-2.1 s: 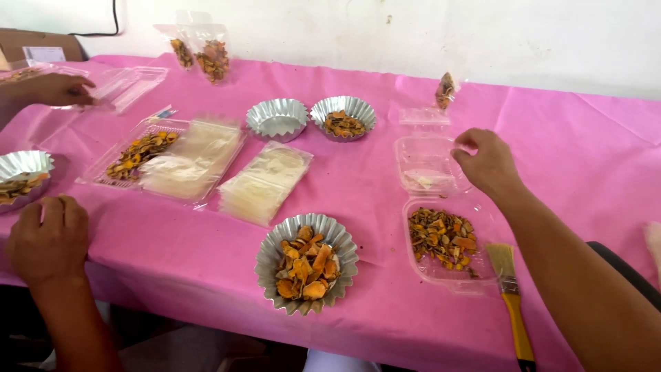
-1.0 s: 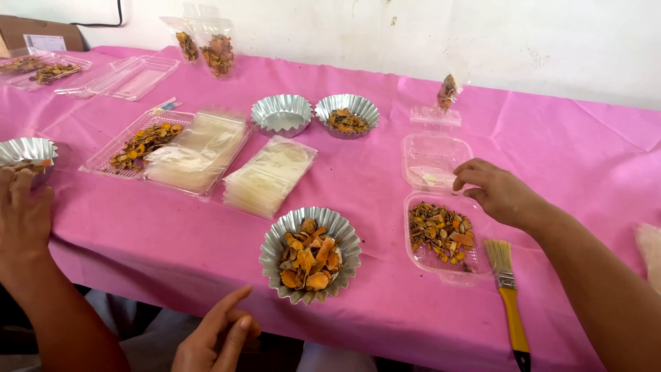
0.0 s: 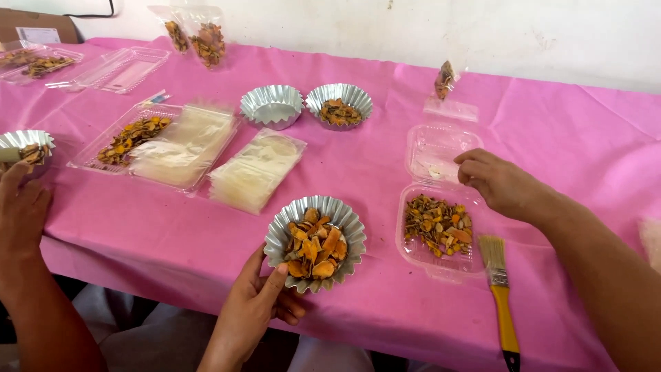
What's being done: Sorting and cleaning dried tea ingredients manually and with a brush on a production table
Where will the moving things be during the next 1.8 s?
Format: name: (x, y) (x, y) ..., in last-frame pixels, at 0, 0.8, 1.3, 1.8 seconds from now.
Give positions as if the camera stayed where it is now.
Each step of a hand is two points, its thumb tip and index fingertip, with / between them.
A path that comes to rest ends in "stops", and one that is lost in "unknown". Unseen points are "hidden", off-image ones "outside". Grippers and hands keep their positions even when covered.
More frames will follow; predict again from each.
fluted metal tin of large orange slices: (315, 243) (350, 239) (364, 244) (364, 244)
left hand: (285, 267)/(282, 240) (330, 269)/(316, 233) (282, 162)/(287, 144) (269, 130)/(269, 129)
right hand: (472, 180)/(468, 187) (570, 230)/(556, 230) unknown

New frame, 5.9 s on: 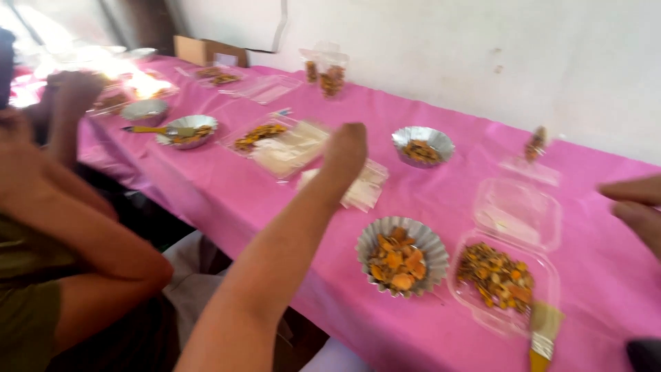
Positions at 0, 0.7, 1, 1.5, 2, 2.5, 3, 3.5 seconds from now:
fluted metal tin of large orange slices: (402, 256) (402, 256) (402, 256) (402, 256) (402, 256) (402, 256) (398, 236) (443, 218)
small clear zip bag: hidden (489, 156) (497, 150) (502, 169) (478, 169) (452, 138) (421, 142) (453, 159)
left hand: (355, 137)/(357, 140) (493, 134)/(497, 127) (508, 171)/(488, 104) (481, 212)/(496, 128) (483, 208)/(489, 141) (462, 169)/(455, 100) (441, 159)/(418, 131) (460, 191)/(462, 116)
right hand: (616, 200)/(599, 183) (488, 194)/(500, 158) (543, 170)/(528, 158) (505, 178)/(500, 173) (488, 172)/(483, 174) (465, 214)/(453, 219) (389, 270)/(385, 247) (471, 230)/(458, 222)

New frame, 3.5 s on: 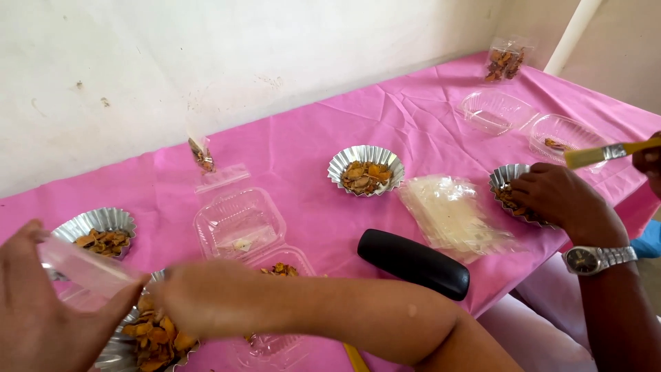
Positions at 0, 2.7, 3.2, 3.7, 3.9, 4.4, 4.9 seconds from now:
fluted metal tin of large orange slices: (150, 331) hidden hidden (85, 354) stops
small clear zip bag: (88, 269) hidden hidden (169, 265) (182, 258) (194, 256) (158, 246)
right hand: (190, 306)/(174, 309) (181, 276)/(166, 261) (191, 271)/(179, 256) (192, 272)/(187, 267) (199, 257)/(197, 250) (200, 263)/(206, 253) (202, 249)/(211, 255)

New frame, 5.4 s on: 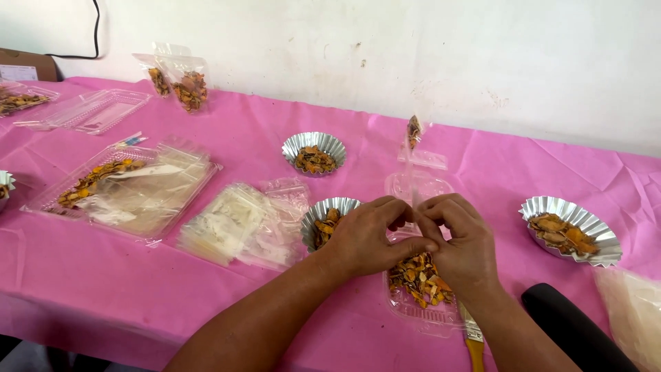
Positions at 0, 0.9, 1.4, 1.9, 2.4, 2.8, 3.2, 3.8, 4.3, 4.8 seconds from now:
small clear zip bag: (411, 191) (408, 193) (403, 202) (423, 199) (426, 230) (426, 220) (422, 213) (419, 240) (392, 208) (395, 211)
left hand: (429, 237)/(409, 225) (402, 217)/(393, 233) (411, 229)/(404, 240) (436, 247)/(427, 214) (405, 252)/(419, 193) (408, 263)/(410, 178) (401, 251)/(403, 177) (415, 263)/(429, 200) (390, 235)/(402, 174) (398, 241)/(400, 175)
right hand: (415, 216)/(420, 223) (417, 229)/(418, 191) (420, 225)/(419, 196) (429, 211)/(423, 182) (411, 240)/(401, 213) (434, 221)/(419, 209) (443, 214)/(429, 191) (415, 228)/(404, 228) (424, 266)/(412, 248) (419, 277)/(396, 251)

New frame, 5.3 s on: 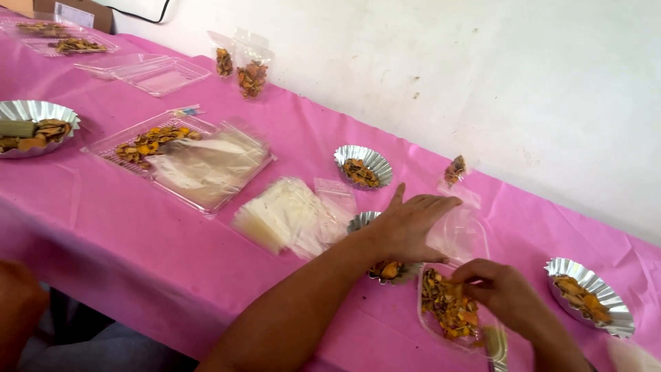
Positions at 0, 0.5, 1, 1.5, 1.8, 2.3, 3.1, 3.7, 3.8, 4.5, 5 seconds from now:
fluted metal tin of large orange slices: (382, 253) (382, 253) (382, 253) (382, 253) (382, 253) (382, 253) (382, 253) (382, 253) (382, 253) (439, 226) (516, 229)
small clear zip bag: (446, 229) (456, 237) (453, 236) (454, 217) (459, 229) (453, 239) (455, 247) (422, 171) (424, 172) (384, 138) (432, 199)
left hand: (448, 263)/(459, 200) (466, 281)/(470, 210) (468, 279)/(470, 211) (468, 255)/(467, 185) (469, 273)/(480, 197) (450, 271)/(469, 208) (456, 283)/(471, 217) (451, 191)/(427, 143) (452, 197)/(428, 144) (417, 157)/(378, 106) (452, 231)/(440, 165)
right hand: (462, 288)/(453, 285) (505, 226)/(499, 218) (492, 235)/(484, 220) (456, 306)/(444, 278) (446, 305)/(435, 292) (493, 287)/(487, 279) (487, 253)/(484, 236) (449, 271)/(444, 255) (414, 289)/(413, 269) (443, 261)/(433, 261) (524, 241)/(516, 256)

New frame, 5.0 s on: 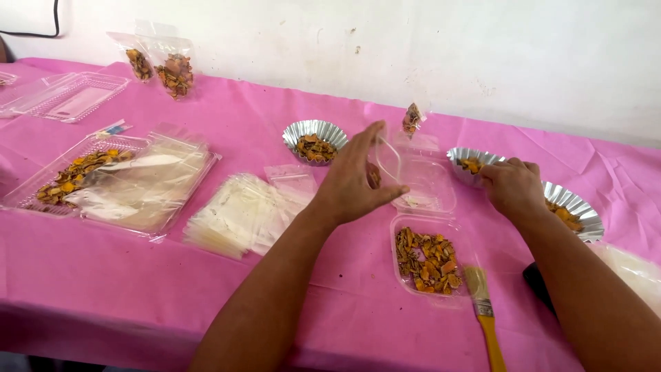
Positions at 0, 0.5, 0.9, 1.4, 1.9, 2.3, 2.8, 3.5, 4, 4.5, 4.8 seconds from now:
small clear zip bag: (382, 162) (389, 178) (392, 184) (392, 190) (400, 200) (401, 197) (402, 188) (405, 192) (407, 199) (407, 198) (388, 171)
left hand: (408, 190)/(383, 125) (400, 207)/(397, 144) (398, 215)/(403, 148) (396, 223)/(401, 160) (405, 232)/(409, 170) (408, 233)/(409, 169) (417, 217)/(407, 151) (416, 219)/(409, 161) (399, 227)/(412, 174) (406, 227)/(417, 171) (409, 200)/(389, 138)
right hand: (491, 176)/(487, 192) (413, 267)/(403, 243) (402, 264)/(387, 253) (466, 204)/(453, 186) (428, 197)/(426, 180) (419, 204)/(415, 190) (445, 182)/(437, 169) (416, 206)/(413, 190) (405, 220)/(399, 210) (400, 221)/(392, 205) (434, 228)/(421, 204)

